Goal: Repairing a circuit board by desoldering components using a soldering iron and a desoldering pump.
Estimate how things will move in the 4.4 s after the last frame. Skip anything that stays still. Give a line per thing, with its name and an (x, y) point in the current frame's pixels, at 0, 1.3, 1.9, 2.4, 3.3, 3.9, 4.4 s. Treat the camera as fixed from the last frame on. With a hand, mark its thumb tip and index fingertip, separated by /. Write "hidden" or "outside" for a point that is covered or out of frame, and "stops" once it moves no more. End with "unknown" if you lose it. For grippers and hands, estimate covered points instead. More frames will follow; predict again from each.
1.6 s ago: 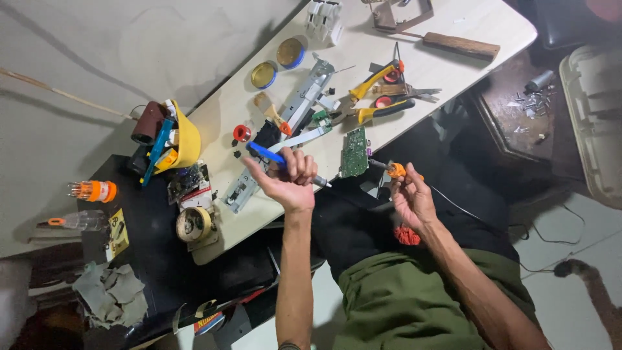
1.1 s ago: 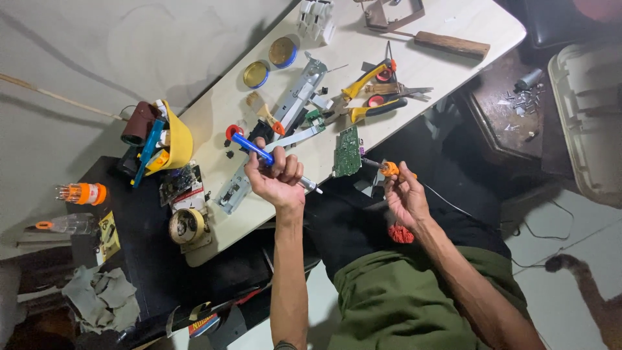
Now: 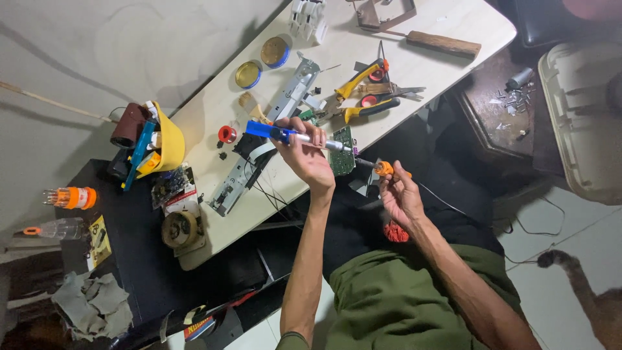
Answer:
left hand: (291, 135)/(285, 120) (287, 133)/(269, 112) (287, 133)/(272, 112) (287, 133)/(271, 113) (287, 134)/(277, 113) (279, 136)/(272, 113) (277, 141)/(265, 120)

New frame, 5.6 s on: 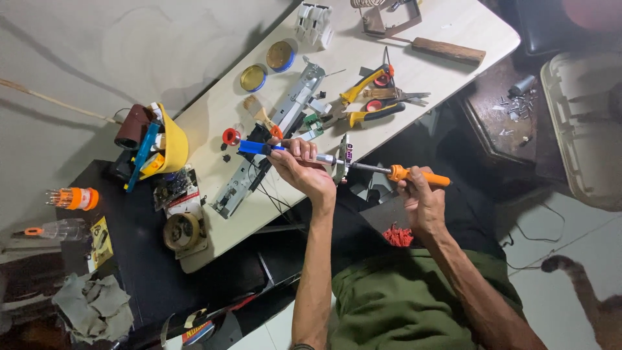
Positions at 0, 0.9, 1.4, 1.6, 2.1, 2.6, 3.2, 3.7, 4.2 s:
left hand: (274, 150)/(277, 138) (272, 151)/(285, 150) (273, 153)/(280, 140) stops

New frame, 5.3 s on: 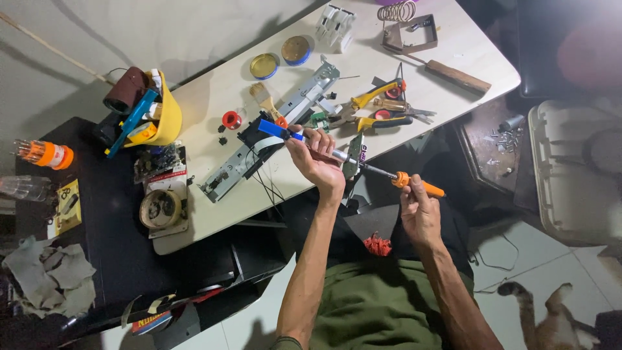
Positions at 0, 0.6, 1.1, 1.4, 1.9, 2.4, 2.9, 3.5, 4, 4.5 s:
blue and silver desoldering pump: (303, 141) (303, 141) (304, 142) (291, 157) (321, 170) (271, 146) (203, 51) outside (221, 22) (232, 86)
green circuit board: (355, 156) (355, 157) (356, 156) (347, 157) (339, 150) (310, 128) (268, 18) outside outside (281, 67)
left hand: (290, 139)/(299, 128) (293, 139)/(300, 129) (293, 138)/(302, 126) (328, 163)/(309, 151) (334, 166)/(326, 172) (298, 144)/(295, 165) (249, 58)/(247, 85) outside/(251, 34) (267, 28)/(259, 56) (269, 89)/(260, 114)
right hand: (416, 177)/(417, 182) (416, 176)/(416, 180) (417, 175)/(416, 181) (408, 178)/(407, 183) (417, 179)/(415, 184) (421, 182)/(414, 188) (417, 180)/(405, 180) (412, 171)/(397, 178) (417, 179)/(411, 176) (417, 181)/(413, 179)

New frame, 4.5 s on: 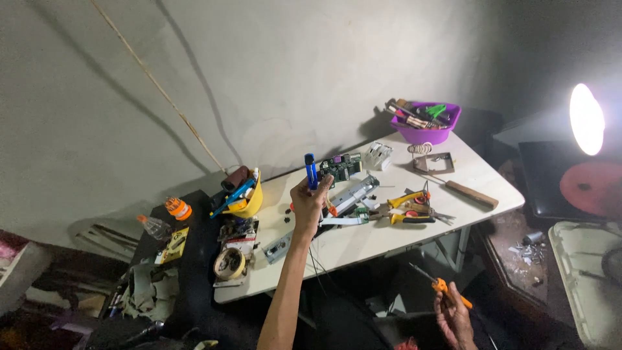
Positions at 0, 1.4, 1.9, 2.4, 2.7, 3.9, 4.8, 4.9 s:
blue and silver desoldering pump: (311, 174) (322, 250) (324, 250) (330, 252) (333, 252) (333, 254) (337, 250) (334, 248)
orange soldering iron: (440, 286) (429, 271) (408, 272) (403, 271) (405, 270) (404, 270) (405, 265) (404, 265)
green circuit board: (340, 167) (356, 248) (358, 249) (364, 252) (366, 253) (365, 255) (358, 241) (359, 241)
left hand: (331, 178)/(323, 192) (346, 256)/(340, 250) (348, 254)/(341, 247) (354, 258)/(345, 250) (360, 259)/(348, 250) (360, 261)/(348, 252) (358, 249)/(350, 240) (358, 251)/(350, 242)
right hand: (452, 286)/(448, 284) (443, 273)/(438, 266) (405, 281)/(415, 270) (400, 278)/(406, 267) (401, 277)/(406, 268) (403, 277)/(407, 265) (407, 265)/(407, 261) (402, 267)/(407, 260)

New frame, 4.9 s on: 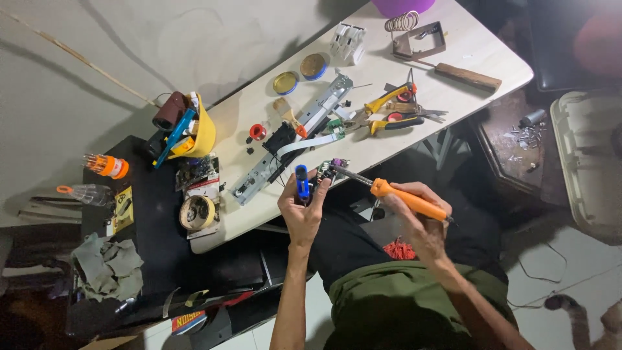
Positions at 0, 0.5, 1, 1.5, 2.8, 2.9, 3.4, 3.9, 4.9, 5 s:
blue and silver desoldering pump: (302, 185) (313, 186) (311, 183) (308, 183) (342, 185) (353, 184) (370, 188) (366, 185) (359, 178) (356, 178)
orange soldering iron: (387, 191) (392, 188) (393, 188) (395, 185) (400, 188) (402, 186) (396, 185) stops
green circuit board: (330, 171) (334, 168) (335, 164) (336, 163) (357, 162) (363, 159) (363, 157) (362, 154) stops
left hand: (331, 183)/(320, 173) (335, 180)/(325, 171) (338, 178)/(327, 169) (337, 179)/(325, 170) (359, 174)/(353, 163) (360, 176)/(360, 165) (373, 178)/(374, 167) (370, 178)/(370, 165) (370, 176)/(365, 159) (372, 177)/(362, 159)
right hand: (385, 194)/(390, 185) (397, 188)/(393, 188) (397, 190)/(395, 187) (396, 189)/(395, 180) (411, 185)/(400, 189) (413, 182)/(400, 186) (407, 179)/(393, 181) stops

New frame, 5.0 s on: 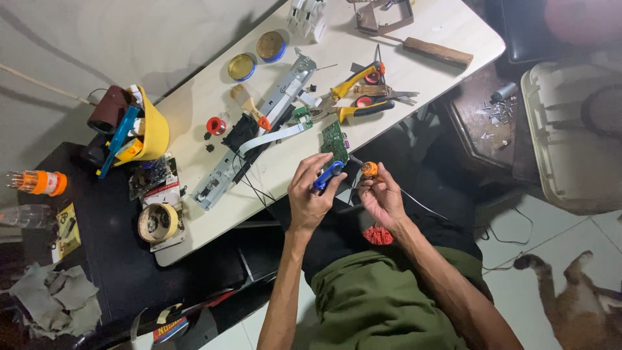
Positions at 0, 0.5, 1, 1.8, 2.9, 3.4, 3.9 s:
blue and silver desoldering pump: (328, 176) (286, 159) (266, 169) (268, 147) (285, 136) stops
left hand: (344, 173)/(332, 155) (284, 153)/(280, 139) (227, 165)/(273, 183) (248, 144)/(263, 138) (286, 129)/(265, 110) (291, 129)/(270, 110) (292, 129)/(272, 110)

